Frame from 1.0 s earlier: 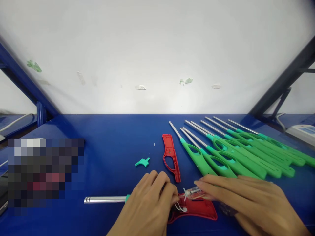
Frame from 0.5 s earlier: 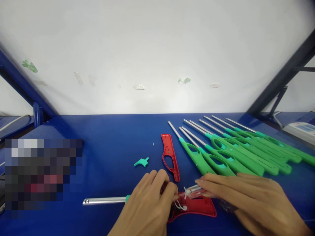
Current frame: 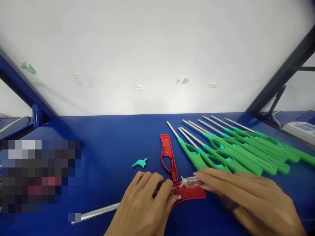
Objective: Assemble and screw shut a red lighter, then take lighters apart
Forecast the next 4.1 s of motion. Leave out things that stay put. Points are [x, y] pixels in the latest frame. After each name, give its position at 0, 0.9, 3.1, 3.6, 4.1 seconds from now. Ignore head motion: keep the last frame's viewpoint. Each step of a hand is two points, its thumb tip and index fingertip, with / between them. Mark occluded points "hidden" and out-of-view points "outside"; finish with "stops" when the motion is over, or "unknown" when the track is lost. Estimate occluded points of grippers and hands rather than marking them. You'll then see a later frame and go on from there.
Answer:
red lighter casing half (inner mounts): [180, 193] [166, 198] hidden hidden [181, 146]
metal nozzle tube with teal collar and wires: [114, 207] [123, 206] [124, 114] [123, 113] [120, 104]
clear fuel tank: [192, 182] [167, 179] [158, 180] stops
small purple-handled screwdriver: [229, 205] [193, 198] hidden hidden [214, 153]
left hand: [168, 193]/[171, 189] [122, 173]/[129, 175] [132, 119]/[131, 114] [130, 119]/[128, 114] [147, 113]/[145, 109]
right hand: [228, 193]/[197, 179] [190, 175]/[171, 182] unknown

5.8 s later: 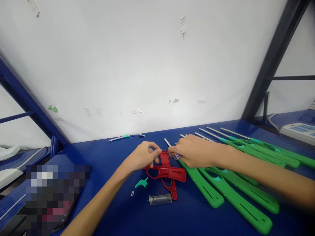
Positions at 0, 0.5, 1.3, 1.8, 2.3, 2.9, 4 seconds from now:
red lighter casing half (inner mounts): [165, 172] [165, 176] [147, 138] [152, 144] [152, 144] hidden [155, 144]
red lighter casing half (cover): [167, 169] [167, 169] [168, 173] [170, 172] [172, 162] [161, 139] [153, 141]
small purple-handled screwdriver: [176, 157] [173, 158] [171, 161] [172, 161] [173, 153] [177, 133] [180, 130]
left hand: [164, 153]/[161, 154] [160, 163]/[158, 160] [141, 141]/[139, 139] [148, 143]/[145, 141] [147, 135]/[144, 134] [162, 146]/[164, 149] [147, 145]/[145, 143]
right hand: [178, 163]/[175, 154] [175, 165]/[173, 155] [170, 168]/[169, 158] [170, 170]/[170, 160] [167, 160]/[168, 153] [161, 138]/[160, 135] [167, 132]/[167, 130]

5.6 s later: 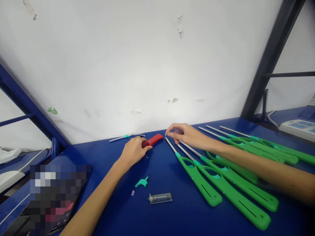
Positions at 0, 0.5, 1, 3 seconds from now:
red lighter casing half (inner mounts): hidden [153, 143] [153, 143] [159, 134]
red lighter casing half (cover): hidden [152, 140] [152, 141] [159, 132]
right hand: [164, 136]/[164, 133] [164, 137]/[164, 134] [164, 138]/[164, 134] [178, 158]/[176, 147]

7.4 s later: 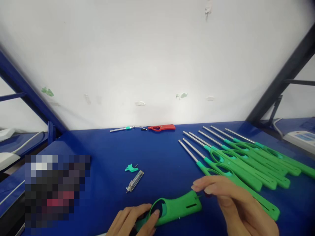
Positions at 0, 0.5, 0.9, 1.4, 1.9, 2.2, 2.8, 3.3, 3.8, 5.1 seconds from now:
small purple-handled screwdriver: [208, 193] [219, 190] [216, 191] [211, 187] [218, 185] [218, 191] [218, 189] [217, 190] [221, 194] [228, 195]
right hand: [215, 192]/[206, 192] [220, 192]/[218, 182] [213, 198]/[217, 184] [212, 196]/[217, 180] [213, 195]/[223, 177] [207, 196]/[221, 180] [214, 197]/[223, 175] [207, 196]/[221, 181] [211, 202]/[229, 186] [218, 202]/[236, 190]

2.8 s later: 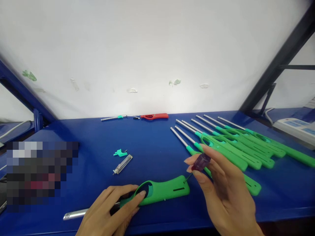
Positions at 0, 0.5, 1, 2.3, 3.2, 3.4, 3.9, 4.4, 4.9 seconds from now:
small purple-handled screwdriver: [200, 163] [199, 164] [203, 167] [208, 168] [204, 168] [203, 172] [205, 169] [213, 174] [214, 174]
right hand: [197, 173]/[205, 147] [191, 173]/[201, 153] [194, 178]/[209, 156] [201, 177]/[214, 159] [197, 180]/[208, 162] [195, 179]/[210, 162] [198, 177]/[206, 160] [203, 179]/[216, 158] [203, 181]/[216, 158]

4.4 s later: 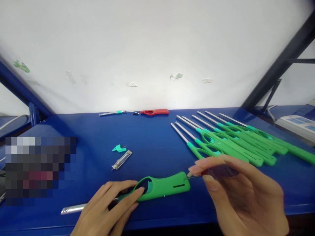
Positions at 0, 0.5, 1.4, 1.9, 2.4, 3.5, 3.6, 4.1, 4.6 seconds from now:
small purple-handled screwdriver: [217, 172] [218, 171] [218, 170] [207, 166] [211, 164] [208, 164] [208, 166] [210, 165] [197, 177]
right hand: [205, 176]/[223, 156] [205, 178]/[222, 155] [207, 177]/[227, 152] [197, 175]/[210, 153] [201, 176]/[220, 152] [195, 174]/[214, 155] [196, 174]/[215, 159] [200, 173]/[219, 154] [191, 179]/[185, 170]

